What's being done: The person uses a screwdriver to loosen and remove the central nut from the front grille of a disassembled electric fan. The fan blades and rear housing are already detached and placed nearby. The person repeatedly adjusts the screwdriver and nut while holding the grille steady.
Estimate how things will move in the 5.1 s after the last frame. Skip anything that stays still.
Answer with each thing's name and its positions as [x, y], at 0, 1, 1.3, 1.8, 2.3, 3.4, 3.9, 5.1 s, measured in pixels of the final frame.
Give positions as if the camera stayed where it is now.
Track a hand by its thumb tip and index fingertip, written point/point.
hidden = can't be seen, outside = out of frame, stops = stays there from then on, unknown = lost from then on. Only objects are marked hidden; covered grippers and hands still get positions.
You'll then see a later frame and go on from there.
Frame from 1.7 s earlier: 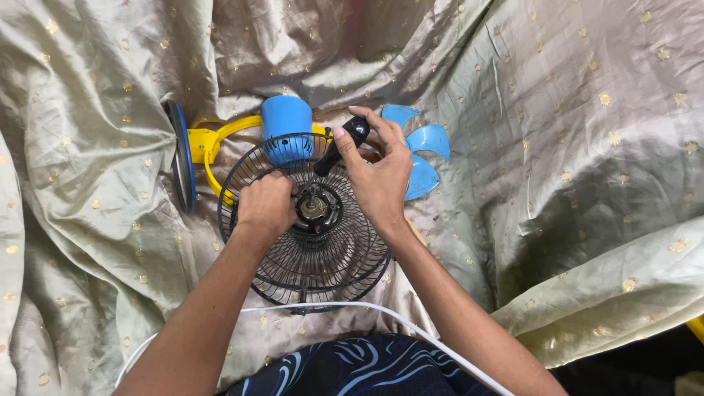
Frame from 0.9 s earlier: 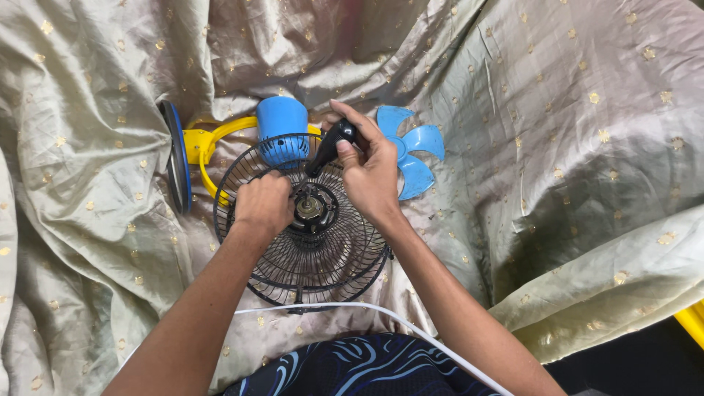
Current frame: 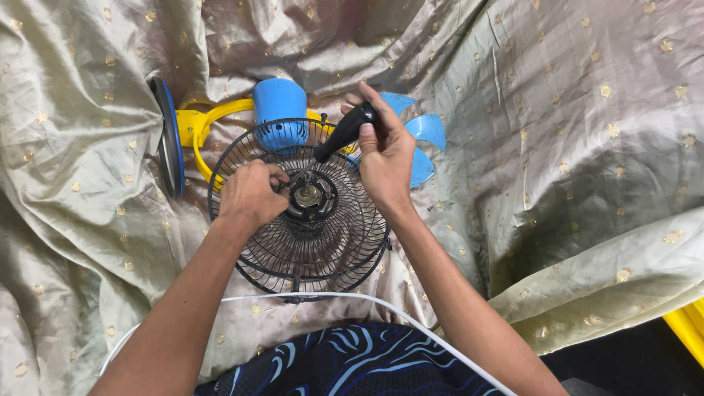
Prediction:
right hand: [360, 119]/[363, 83] [349, 110]/[362, 77] [355, 114]/[357, 77] [355, 114]/[357, 82] [356, 117]/[361, 84] [354, 119]/[366, 94] [362, 125]/[365, 87] [346, 111]/[351, 72]

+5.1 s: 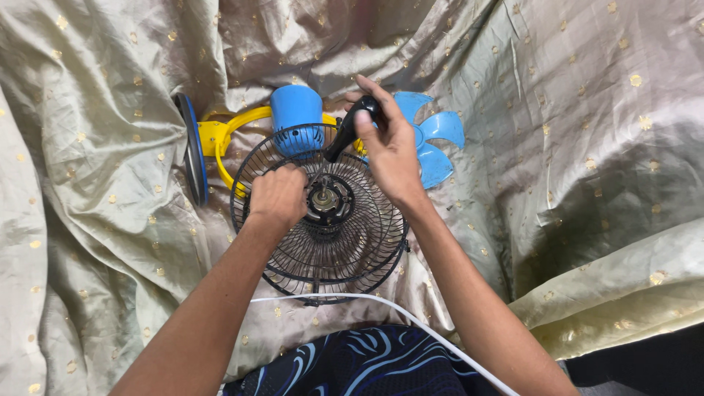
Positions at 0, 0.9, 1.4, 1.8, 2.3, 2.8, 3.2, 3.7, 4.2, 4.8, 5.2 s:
black-handled screwdriver: [347, 134] [344, 135] [349, 137] [341, 136] [347, 136] [345, 139] [354, 137] [362, 141] stops
right hand: [356, 114]/[360, 75] [354, 114]/[360, 67] [363, 120]/[364, 82] [355, 126]/[355, 80] [365, 120]/[367, 74] [361, 124]/[364, 78] [368, 117]/[380, 81] [370, 125]/[392, 87] [373, 131]/[394, 108] [379, 127]/[391, 108] [383, 137]/[384, 98]

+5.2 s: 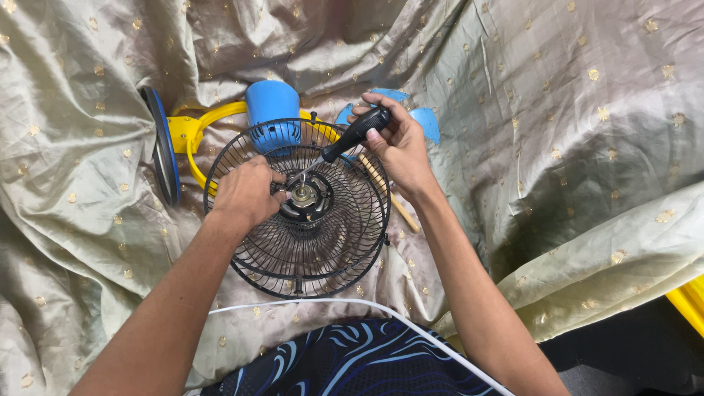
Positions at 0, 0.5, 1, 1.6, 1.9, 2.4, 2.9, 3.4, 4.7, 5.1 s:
black-handled screwdriver: [345, 141] [352, 146] [340, 142] [346, 148] [348, 147] [342, 158] [341, 160] [342, 159] [353, 180] [350, 174]
left hand: [287, 198]/[282, 181] [287, 198]/[282, 182] [288, 196]/[282, 178] [290, 196]/[280, 178] [290, 197]/[279, 180] [296, 207]/[278, 183] [298, 210]/[280, 183] [293, 205]/[278, 185] [281, 194]/[283, 187] [294, 207]/[272, 173]
right hand: [365, 133]/[364, 95] [362, 137]/[365, 105] [351, 142]/[348, 129] [346, 139]/[352, 136] [365, 156]/[356, 133] [359, 168]/[342, 157] [347, 158]/[349, 154] [360, 172]/[347, 152] [363, 187]/[360, 175] [360, 181]/[353, 168]

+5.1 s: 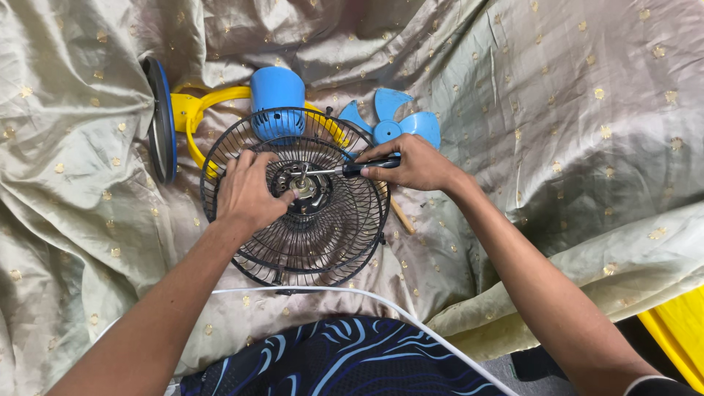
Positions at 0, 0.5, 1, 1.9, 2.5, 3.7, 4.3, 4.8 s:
black-handled screwdriver: [354, 168] [354, 171] [359, 170] [366, 170] [359, 157] [344, 159] [346, 166] [341, 159]
left hand: [294, 196]/[273, 160] [308, 219]/[275, 161] [307, 224]/[279, 155] [310, 230]/[285, 158] [306, 231]/[287, 164] [299, 231]/[285, 175] [294, 225]/[284, 177] [291, 218]/[278, 173]
right hand: [364, 176]/[358, 162] [367, 183]/[360, 166] [371, 185]/[363, 164] [380, 183]/[369, 164] [366, 151]/[368, 161] [364, 162]/[331, 163] [350, 159]/[358, 174] [351, 171]/[345, 159]

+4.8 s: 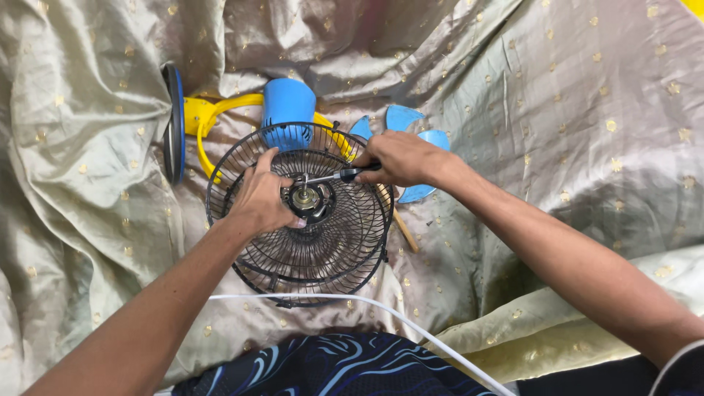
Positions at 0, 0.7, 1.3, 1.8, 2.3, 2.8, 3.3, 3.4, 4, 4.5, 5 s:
black-handled screwdriver: [351, 173] [355, 139] [335, 123] [345, 134] [349, 132] [334, 126] [334, 132] [333, 132] [335, 139] [333, 122] [344, 120]
left hand: [301, 229]/[290, 185] [300, 196]/[292, 186] [302, 192]/[297, 176] [285, 193]/[297, 175] [289, 187]/[297, 166] [297, 190]/[296, 172] [297, 186]/[292, 168] [296, 187]/[291, 170] [299, 190]/[297, 170] [303, 183]/[292, 171] [303, 184]/[298, 168]
right hand: [360, 184]/[354, 172] [359, 116]/[376, 98] [324, 110]/[334, 81] [360, 125]/[360, 80] [353, 110]/[380, 94] [346, 109]/[342, 83] [340, 122]/[342, 88] [342, 123]/[335, 89] [344, 135]/[338, 101] [339, 105]/[355, 97] [349, 101]/[357, 72]

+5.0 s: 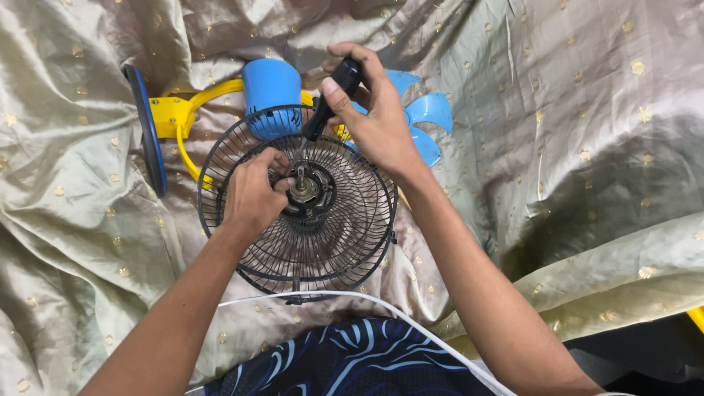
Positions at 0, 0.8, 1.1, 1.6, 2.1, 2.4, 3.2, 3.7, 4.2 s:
black-handled screwdriver: [324, 110] [330, 118] [334, 122] [347, 122] [328, 116] [318, 117] [319, 121] [296, 121] [316, 118]
right hand: [328, 88]/[333, 52] [344, 96]/[333, 59] [344, 88]/[346, 58] [355, 95]/[371, 79] [340, 98]/[334, 64] [323, 106]/[332, 77] [322, 109]/[312, 72] [294, 100]/[286, 55] [320, 90]/[318, 51]

